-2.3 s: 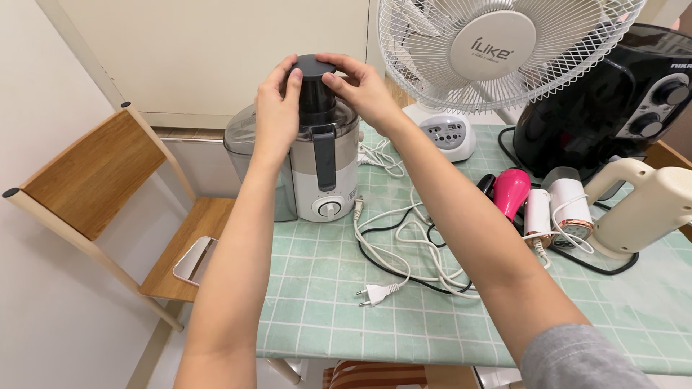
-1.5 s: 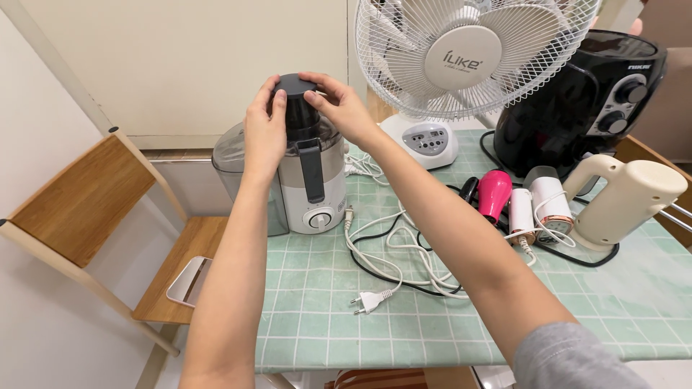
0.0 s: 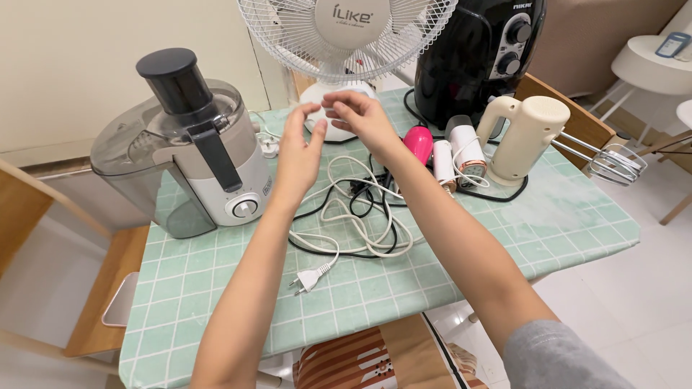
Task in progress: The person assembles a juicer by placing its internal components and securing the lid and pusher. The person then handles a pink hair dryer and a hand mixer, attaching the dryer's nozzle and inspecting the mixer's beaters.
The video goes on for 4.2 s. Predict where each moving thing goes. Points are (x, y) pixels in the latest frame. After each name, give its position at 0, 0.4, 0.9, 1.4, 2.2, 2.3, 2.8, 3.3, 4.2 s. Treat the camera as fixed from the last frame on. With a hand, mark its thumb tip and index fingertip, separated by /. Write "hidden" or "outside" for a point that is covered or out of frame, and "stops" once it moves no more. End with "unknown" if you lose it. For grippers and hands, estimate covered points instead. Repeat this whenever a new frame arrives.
small pale juicer spout: hidden (403, 183) (403, 183) (403, 180) (403, 175) (400, 166) (352, 146) (292, 133) (264, 126)
left hand: (322, 123)/(315, 106) (334, 162)/(329, 152) (378, 176)/(378, 164) (402, 182)/(400, 171) (400, 179)/(407, 165) (401, 175)/(403, 153) (356, 153)/(345, 123) (262, 142)/(262, 118) (231, 124)/(219, 98)
right hand: (337, 105)/(327, 99) (378, 141)/(369, 136) (404, 169)/(401, 160) (411, 183)/(410, 174) (405, 179)/(411, 163) (407, 171)/(413, 157) (354, 148)/(350, 143) (288, 143)/(291, 131) (262, 141)/(263, 121)

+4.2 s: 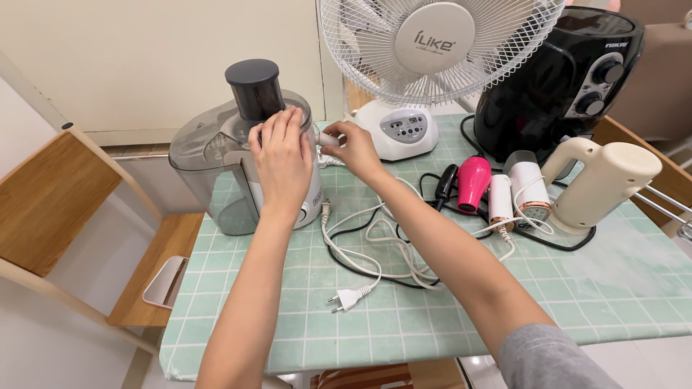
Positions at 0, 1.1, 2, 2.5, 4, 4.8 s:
left hand: (304, 136)/(297, 111) (303, 136)/(297, 112) (303, 136)/(298, 114) (303, 137)/(298, 114) (245, 180)/(150, 171) (249, 176)/(154, 168)
right hand: (322, 153)/(326, 134) (322, 151)/(319, 130) (319, 150)/(320, 132) (320, 150)/(319, 133) (316, 139)/(303, 143) (309, 129)/(285, 134)

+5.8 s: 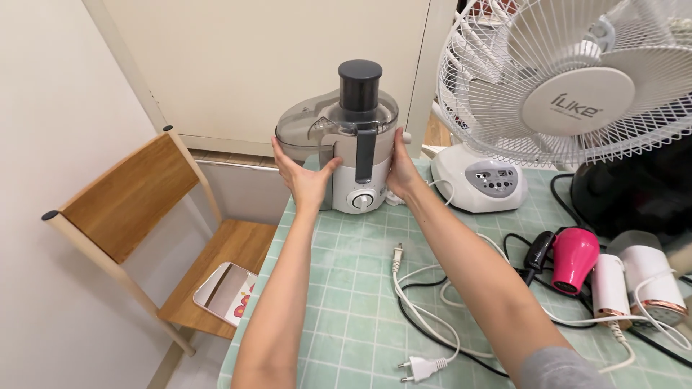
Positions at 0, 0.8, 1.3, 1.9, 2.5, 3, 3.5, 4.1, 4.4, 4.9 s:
pink hair dryer with black folding handle: (573, 257) (573, 257) (573, 257) (573, 257) (573, 257) (579, 259) (570, 257) (577, 225) (540, 214) (488, 216)
round black hair dryer filter cap: hidden hidden hidden hidden hidden (620, 245) (609, 241) (621, 200) (576, 189) (505, 190)
left hand: (341, 160)/(270, 139) (335, 157)/(270, 137) (330, 144)/(279, 139) (467, 178)/(429, 158) (581, 238)/(553, 210) (577, 256)/(546, 228) (558, 261)/(544, 234) (572, 244)/(563, 209) (536, 240)/(523, 203) (488, 246)/(474, 221)
right hand: (401, 128)/(372, 132) (394, 132)/(377, 138) (422, 162)/(417, 170) (549, 202)/(528, 198) (643, 252)/(633, 240) (616, 269)/(634, 254) (602, 271)/(627, 255) (611, 270)/(640, 236) (576, 264)/(599, 221) (525, 255)/(523, 222)

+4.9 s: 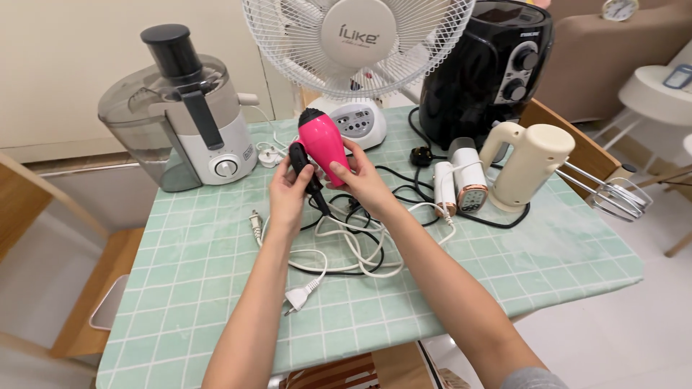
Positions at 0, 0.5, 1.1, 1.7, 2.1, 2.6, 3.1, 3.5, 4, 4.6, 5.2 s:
pink hair dryer with black folding handle: (322, 145) (326, 146) (344, 145) (350, 148) (357, 153) (310, 128) (302, 129) (308, 133) (309, 132) (318, 131) (323, 129)
round black hair dryer filter cap: (310, 116) (311, 120) (322, 126) (324, 132) (327, 141) hidden hidden hidden hidden hidden (282, 130)
left hand: (310, 166)/(302, 150) (305, 166)/(307, 153) (318, 172)/(326, 159) (324, 175)/(335, 170) (332, 182)/(343, 172) (302, 168)/(319, 166) (296, 168)/(322, 161) (300, 170)/(326, 166) (301, 170)/(326, 165) (310, 168)/(330, 161) (322, 171)/(320, 157)
right hand: (333, 163)/(337, 140) (340, 161)/(341, 138) (362, 152)/(355, 136) (368, 151)/(358, 137) (376, 152)/(363, 142) (343, 170)/(339, 155) (321, 182)/(319, 180) (321, 184)/(321, 183) (325, 179)/(324, 183) (329, 175)/(321, 180) (386, 137)/(370, 125)

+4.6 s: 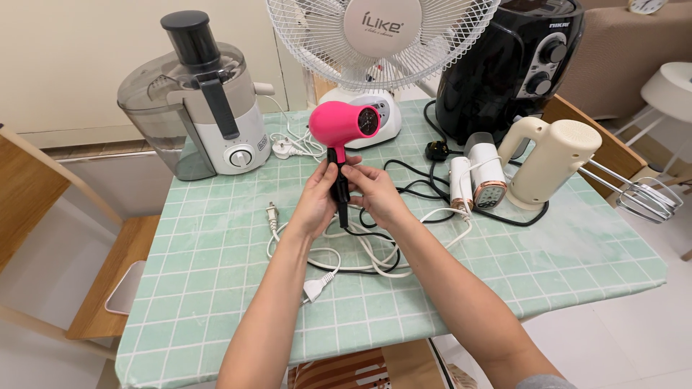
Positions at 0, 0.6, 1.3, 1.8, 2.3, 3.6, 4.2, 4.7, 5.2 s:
pink hair dryer with black folding handle: (339, 124) (344, 122) (373, 139) (369, 134) (361, 130) (350, 151) (351, 155) (353, 156) (360, 148)
round black hair dryer filter cap: hidden (304, 122) (345, 130) (345, 126) (358, 128) (327, 154) (330, 157) (325, 158) (294, 152)
left hand: (331, 161)/(351, 155) (342, 165)/(340, 150) (361, 178)/(355, 163) (353, 169)/(354, 157) (366, 174)/(350, 154) (331, 160)/(330, 144) (330, 162)/(330, 153) (320, 161)/(323, 153) (277, 158)/(282, 149)
right hand: (348, 170)/(340, 174) (409, 132)/(391, 120) (394, 146)/(397, 136) (395, 139)/(392, 130) (381, 146)/(358, 147) (342, 183)/(338, 170) (342, 185)/(340, 175) (340, 189)/(343, 172) (356, 171)/(350, 172)

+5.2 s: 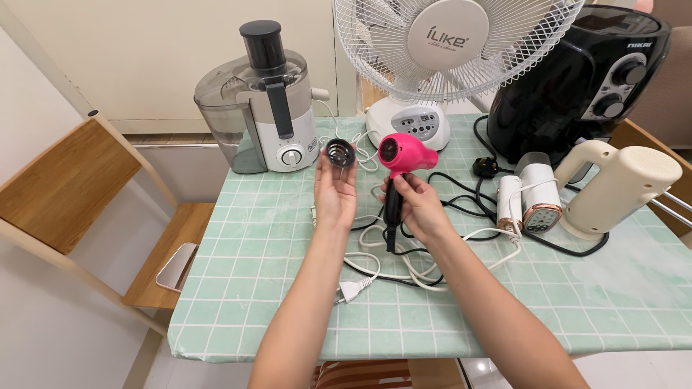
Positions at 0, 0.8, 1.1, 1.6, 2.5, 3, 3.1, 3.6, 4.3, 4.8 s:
pink hair dryer with black folding handle: (404, 155) (401, 155) (401, 157) (402, 159) (404, 160) (402, 159) (405, 158) (430, 147) (406, 149) (414, 155)
round black hair dryer filter cap: (339, 153) (349, 151) (363, 155) (371, 157) (374, 159) (374, 158) (378, 156) (405, 140) (380, 136) (389, 138)
left hand: (324, 158)/(328, 150) (335, 155)/(337, 148) (354, 158)/(357, 150) (365, 162)/(368, 153) (370, 163)/(371, 156) (372, 164)/(373, 155) (378, 164)/(373, 145) (416, 208)/(403, 169) (392, 181)/(390, 181) (391, 182)/(395, 184)
right hand: (399, 177)/(392, 177) (395, 180)/(391, 179) (385, 187)/(389, 177) (383, 189)/(389, 179) (385, 188)/(390, 180) (386, 187)/(388, 179) (387, 185)/(390, 177) (410, 173)/(413, 165) (450, 151)/(446, 144) (425, 173)/(422, 161)

